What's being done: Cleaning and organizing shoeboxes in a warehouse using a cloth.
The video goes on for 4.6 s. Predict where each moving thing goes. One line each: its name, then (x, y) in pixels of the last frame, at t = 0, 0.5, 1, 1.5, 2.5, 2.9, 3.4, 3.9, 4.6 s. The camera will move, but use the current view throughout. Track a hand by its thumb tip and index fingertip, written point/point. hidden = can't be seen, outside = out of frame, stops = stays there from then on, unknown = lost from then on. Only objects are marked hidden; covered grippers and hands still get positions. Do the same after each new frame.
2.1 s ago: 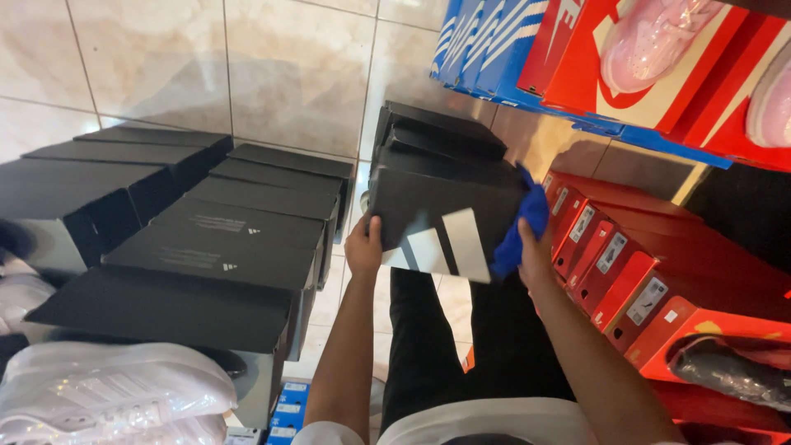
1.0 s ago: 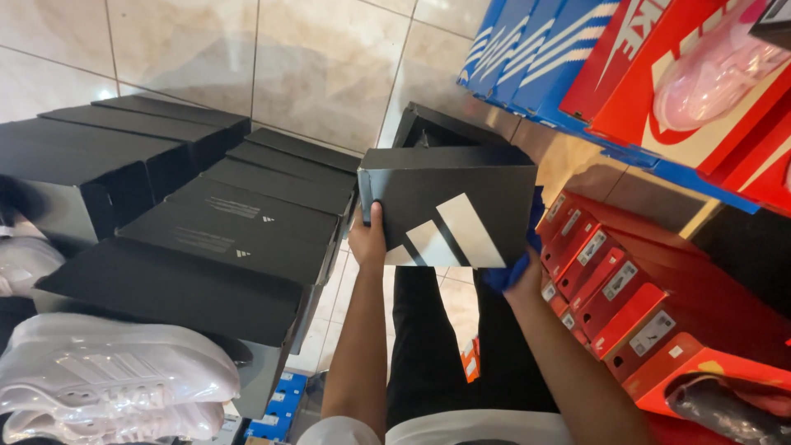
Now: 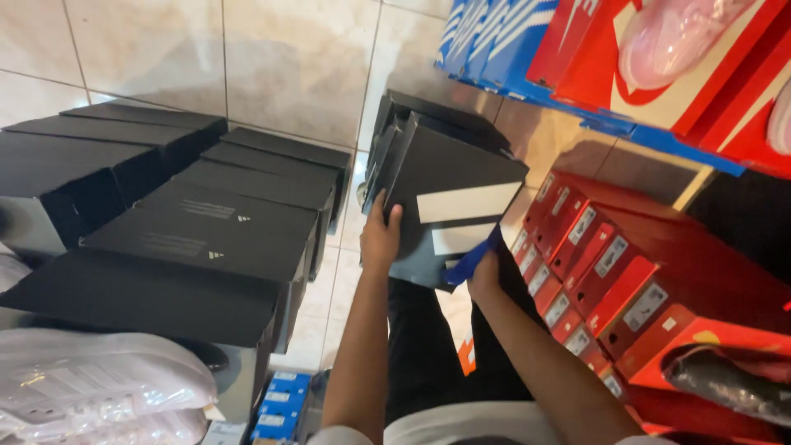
blue cloth: (473, 260) (501, 197) (506, 250) (344, 192) (361, 233) (357, 168) (546, 319) (502, 259) (461, 229)
black Adidas shoebox: (450, 204) (449, 196) (451, 207) (376, 215) (363, 214) (355, 214) (420, 218) (446, 197) (375, 113)
left hand: (398, 208)/(383, 192) (395, 204)/(380, 192) (395, 203)/(381, 191) (277, 247)/(268, 210) (278, 240)/(257, 210) (290, 243)/(268, 210) (408, 246)/(391, 216) (414, 216)/(384, 189) (312, 170)/(264, 128)
right hand: (488, 234)/(477, 243) (507, 199)/(498, 201) (508, 238)/(505, 238) (327, 271)/(325, 211) (351, 296)/(327, 274) (314, 226)/(346, 167) (527, 291)/(532, 270) (476, 237)/(482, 221) (417, 220)/(434, 159)

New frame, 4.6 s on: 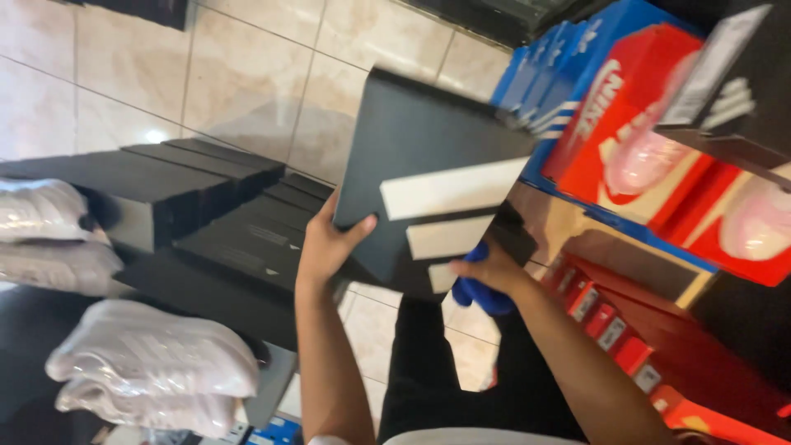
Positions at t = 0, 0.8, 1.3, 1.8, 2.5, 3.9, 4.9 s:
blue cloth: (478, 286) (458, 176) (460, 161) (460, 148) (462, 209) (505, 247) (485, 279)
black Adidas shoebox: (430, 188) (443, 73) (453, 66) (472, 77) (459, 95) stops
black Adidas shoebox: hidden (456, 230) (456, 230) (456, 230) (456, 230) (463, 248) (459, 254)
left hand: (380, 220)/(347, 186) (384, 144)/(380, 150) (427, 108)/(409, 115) (451, 130)/(437, 131) (411, 184)/(402, 175) (422, 222)/(411, 212) (416, 217)/(418, 201)
right hand: (443, 272)/(461, 226) (435, 146)/(467, 126) (455, 139)/(474, 126) (456, 125)/(482, 119) (467, 232)/(482, 187) (484, 225)/(493, 218) (450, 276)/(453, 257)

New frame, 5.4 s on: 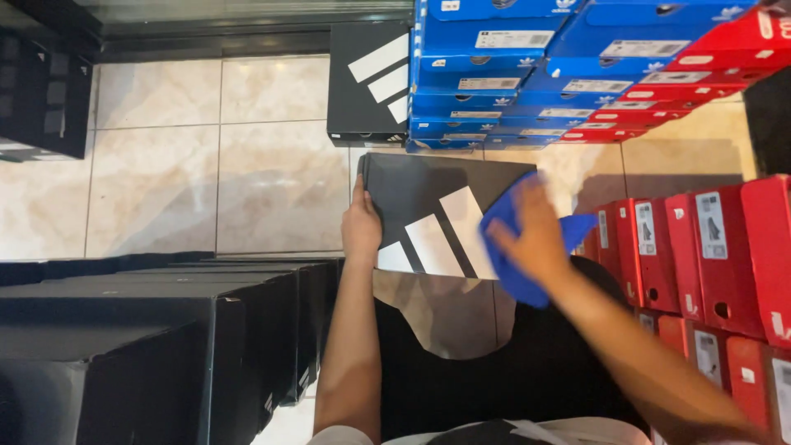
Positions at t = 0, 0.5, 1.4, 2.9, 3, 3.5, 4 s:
blue cloth: (525, 245) (528, 276) (486, 245) (512, 217) (541, 205) (347, 226) (370, 170)
black Adidas shoebox: (447, 218) (442, 214) (443, 210) (446, 221) (460, 208) (419, 216) (419, 207)
left hand: (367, 197)/(361, 180) (359, 198)/(351, 181) (393, 215)/(374, 200) (403, 240)/(382, 222) (411, 238)/(392, 219) (317, 282)/(311, 245) (304, 275)/(304, 237)
right hand: (484, 230)/(507, 191) (536, 218)/(523, 231) (485, 204)/(490, 199) (503, 171)/(503, 166) (527, 158)/(522, 156) (350, 238)/(330, 195) (370, 183)/(354, 150)

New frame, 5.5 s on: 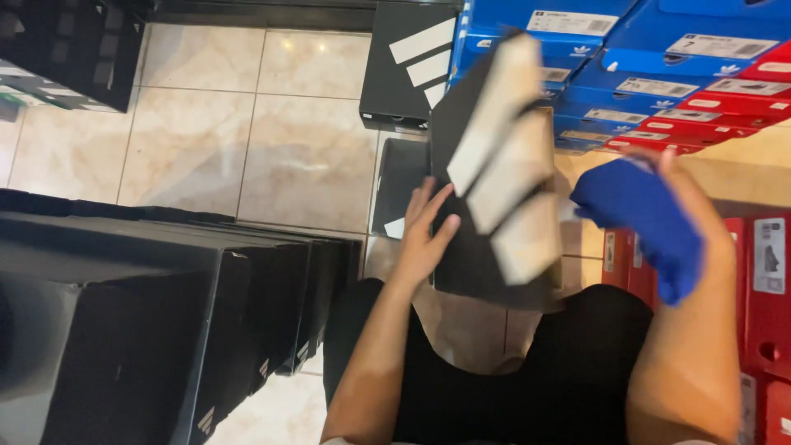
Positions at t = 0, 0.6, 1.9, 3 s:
blue cloth: (643, 222) (587, 270) (500, 100) (420, 46)
black Adidas shoebox: (497, 183) (490, 194) (402, 14) outside
left hand: (456, 218)/(446, 184) (448, 214)/(419, 207) (335, 139)/(315, 155) (412, 62)/(404, 82)
right hand: (667, 156)/(617, 150) (543, 227)/(542, 217) (446, 51)/(465, 39) (416, 1)/(446, 3)

